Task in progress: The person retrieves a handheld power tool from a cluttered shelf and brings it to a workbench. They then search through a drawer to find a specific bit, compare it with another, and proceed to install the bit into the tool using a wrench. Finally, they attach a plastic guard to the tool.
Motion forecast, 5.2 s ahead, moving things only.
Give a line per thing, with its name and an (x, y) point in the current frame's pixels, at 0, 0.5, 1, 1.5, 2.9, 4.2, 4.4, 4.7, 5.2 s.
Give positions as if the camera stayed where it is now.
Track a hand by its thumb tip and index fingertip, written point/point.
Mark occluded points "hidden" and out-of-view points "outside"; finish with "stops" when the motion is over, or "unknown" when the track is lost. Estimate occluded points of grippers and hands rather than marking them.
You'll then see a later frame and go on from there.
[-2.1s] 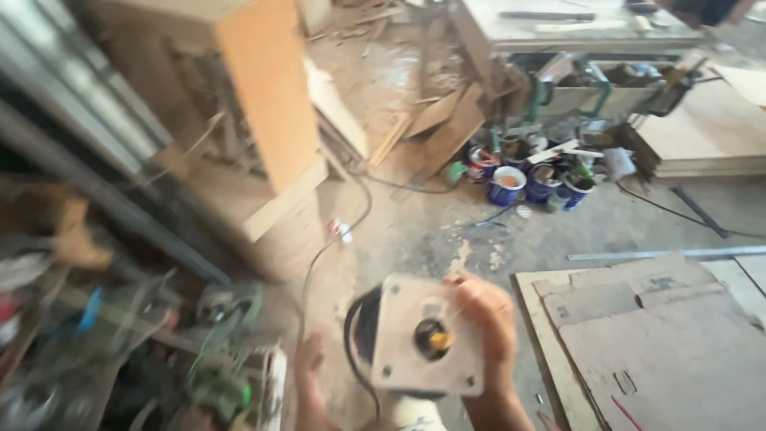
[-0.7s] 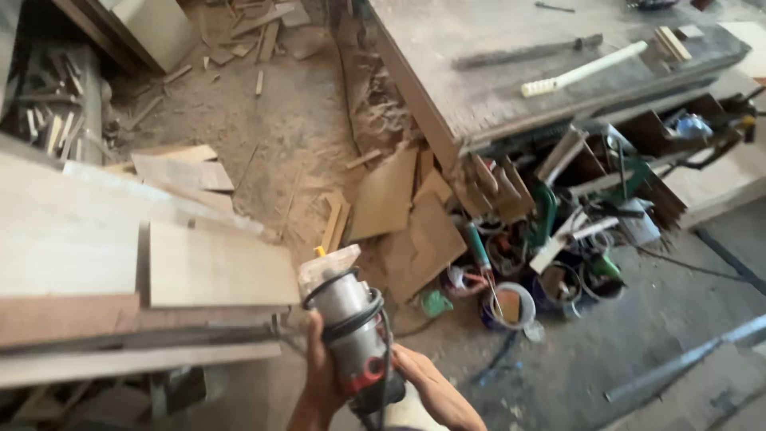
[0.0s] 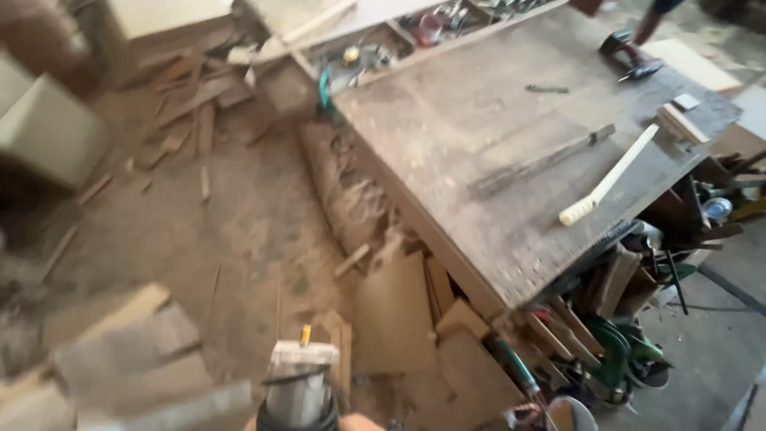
silver trim router with cord: (297, 405) (208, 239) (210, 150) (188, 78) (196, 125) (224, 98) (219, 105) (222, 41) (272, 64)
clear plastic router guard: (303, 363) (217, 234) (221, 149) (212, 79) (209, 128) (244, 102) (237, 113) (249, 36) (303, 46)
left hand: (247, 373)/(298, 345) (210, 217)/(233, 223) (221, 150)/(225, 146) (166, 81)/(194, 76) (179, 105)/(196, 106) (205, 88)/(231, 77) (204, 91)/(231, 83) (201, 39)/(235, 37) (276, 37)/(293, 61)
right hand: (341, 428)/(337, 403) (264, 224)/(266, 226) (228, 120)/(230, 122) (239, 100)/(244, 108) (221, 71)/(228, 71) unknown

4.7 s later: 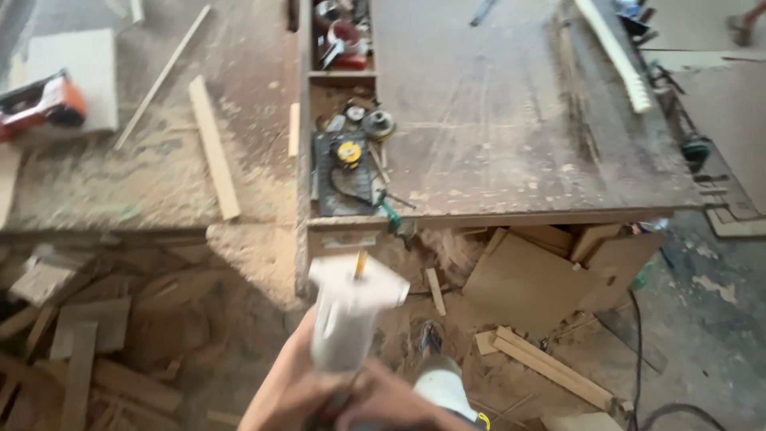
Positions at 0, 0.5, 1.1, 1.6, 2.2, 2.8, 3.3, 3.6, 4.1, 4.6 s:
silver trim router with cord: (342, 335) (469, 283) (555, 231) (535, 217) (521, 206) (519, 207) (520, 199) stops
clear plastic router guard: (357, 287) (449, 225) (590, 197) (547, 178) (539, 167) (533, 168) (528, 166) (526, 166) (526, 176) (532, 176)
left hand: (356, 375)/(341, 309) (457, 254)/(473, 251) (587, 198)/(573, 212) (540, 171)/(548, 200) (529, 160)/(537, 185) (524, 163)/(537, 183) (517, 163)/(534, 188) (513, 167)/(527, 186) (488, 184)/(503, 195) (501, 183)/(515, 201)
right hand: (347, 411)/(330, 371) (512, 261)/(484, 255) (593, 249)/(579, 246) (566, 210)/(562, 200) (552, 204)/(544, 211) (544, 211)/(536, 221) (542, 202)/(535, 203) (549, 194)/(540, 197) (564, 188)/(569, 188) (552, 199)/(559, 195)

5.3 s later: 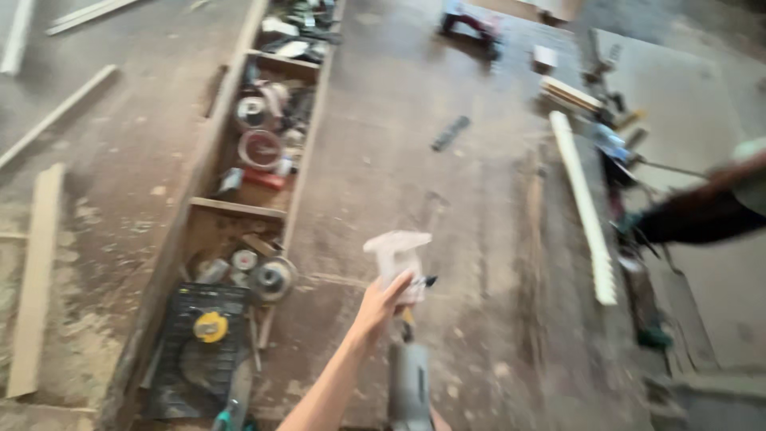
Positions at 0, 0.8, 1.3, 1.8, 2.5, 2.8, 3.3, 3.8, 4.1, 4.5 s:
silver trim router with cord: (409, 385) (438, 307) (445, 312) (433, 311) stops
clear plastic router guard: (399, 263) (396, 234) stops
yellow and black tape measure: (211, 327) (211, 327) (207, 331) (112, 376) (43, 426) stops
flat black bit case: (201, 354) (201, 354) (201, 354) (201, 354) (253, 379) (392, 233) (298, 322) (254, 367) stops
left hand: (409, 279)/(412, 282) (296, 335)/(275, 313) (229, 354)/(190, 327) (105, 385)/(71, 367) (44, 417)/outside (41, 417)/outside (38, 415)/outside (41, 415)/outside stops
right hand: (393, 415)/(397, 388) (421, 310)/(432, 319) (426, 331)/(460, 306) (218, 335)/(216, 299) (270, 347)/(272, 339) (402, 256)/(404, 249) (277, 295)/(280, 279) (219, 273)/(219, 245) (199, 296)/(202, 273) (219, 247)/(210, 230)

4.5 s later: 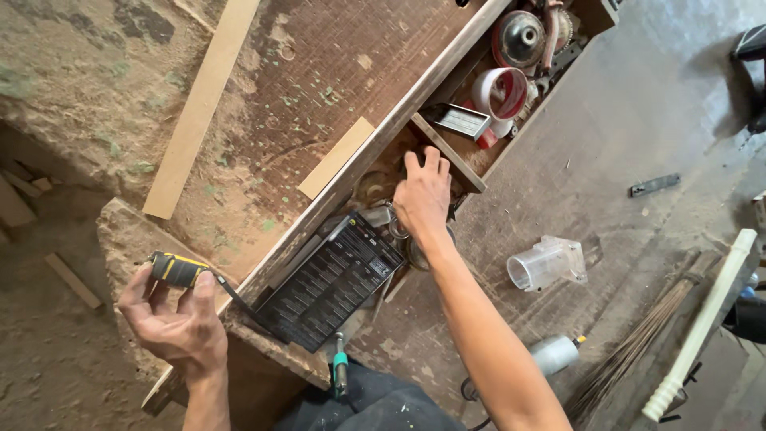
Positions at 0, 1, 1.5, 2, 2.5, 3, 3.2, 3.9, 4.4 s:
yellow and black tape measure: (180, 271) (181, 267) (176, 269) (377, 276) hidden hidden hidden hidden hidden
orange-rimmed grinder backing pad: (519, 38) (519, 38) (519, 38) (519, 38) (519, 38) (523, 36) (580, 37) (581, 68) (580, 75)
red-handled pliers: (552, 34) (552, 34) (552, 34) (552, 34) (552, 34) (569, 5) (624, 64) (672, 83) (672, 83)
red flap disc: (563, 29) (563, 29) (563, 29) (563, 29) (563, 29) (585, 77) (594, 95) (606, 125) (606, 125)
left hand: (205, 276)/(151, 269) (209, 274)/(154, 266) (202, 277)/(147, 271) (381, 298)/(391, 239) (473, 45)/(451, 11) (465, 45)/(431, 18) (465, 41)/(432, 15) (463, 43)/(428, 17) (468, 44)/(434, 18)
right hand: (406, 182)/(407, 157) (408, 200)/(399, 175) (379, 214)/(389, 200) (460, 243)/(465, 227) (549, 117)/(583, 98) (566, 9)/(567, 17) (631, 65)/(622, 71) (578, 65)/(598, 56) (507, 47)/(532, 35)

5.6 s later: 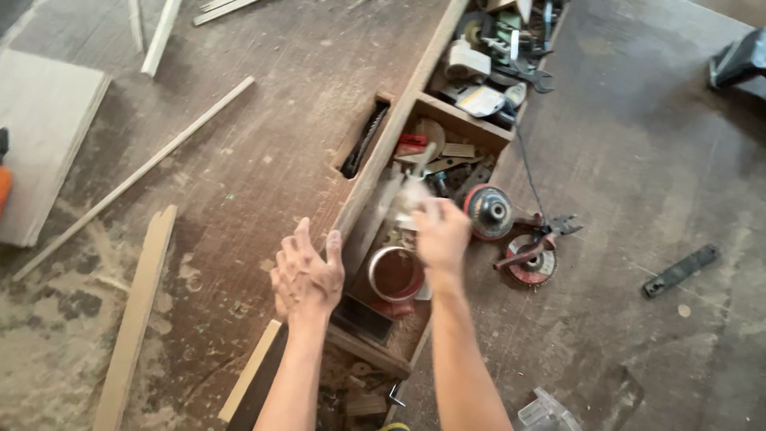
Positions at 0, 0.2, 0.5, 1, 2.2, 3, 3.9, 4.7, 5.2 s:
small clear plastic bag: (410, 201) (482, 210) (437, 207) (398, 214) stops
black part with yellow-white label: (481, 102) (481, 102) (481, 102) (481, 102) (510, 116) (456, 152) stops
black open-end wrench: (527, 77) (527, 77) (527, 77) (527, 77) (527, 77) (506, 83) (542, 82) (503, 67) (529, 42)
right hand: (426, 208)/(428, 200) (484, 212)/(486, 202) (437, 226)/(444, 202) (471, 125)/(505, 101) (528, 101)/(518, 103) (500, 87)/(504, 88) (526, 81)/(526, 76) (509, 73)/(509, 65) (541, 64)/(543, 47)

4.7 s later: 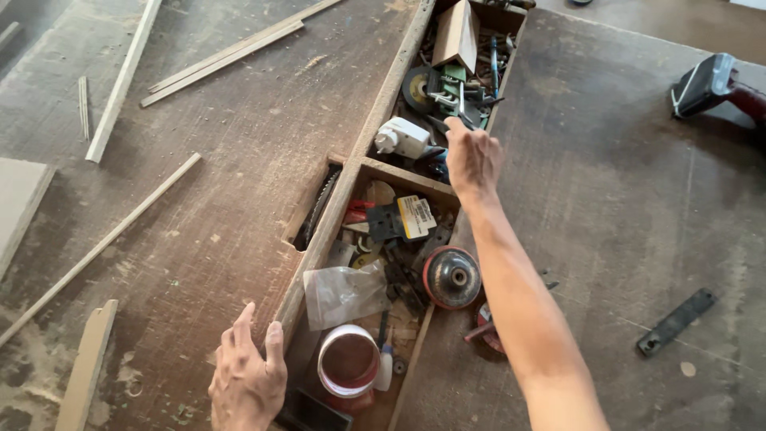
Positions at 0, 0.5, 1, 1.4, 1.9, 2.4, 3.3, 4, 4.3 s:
black open-end wrench: (445, 125) (463, 102) (395, 149) (379, 165) stops
flat black metal bar: (675, 322) (675, 322) (675, 322) (675, 322) (675, 322) (675, 322) (629, 258) (468, 228) (364, 270)
right hand: (455, 128)/(453, 121) (481, 120)/(480, 104) (415, 185)/(433, 120) (445, 239)/(432, 230) (410, 276)/(419, 272) (499, 261)/(500, 257) (626, 284)/(639, 281) (486, 249)/(481, 232) (376, 298)/(382, 278)

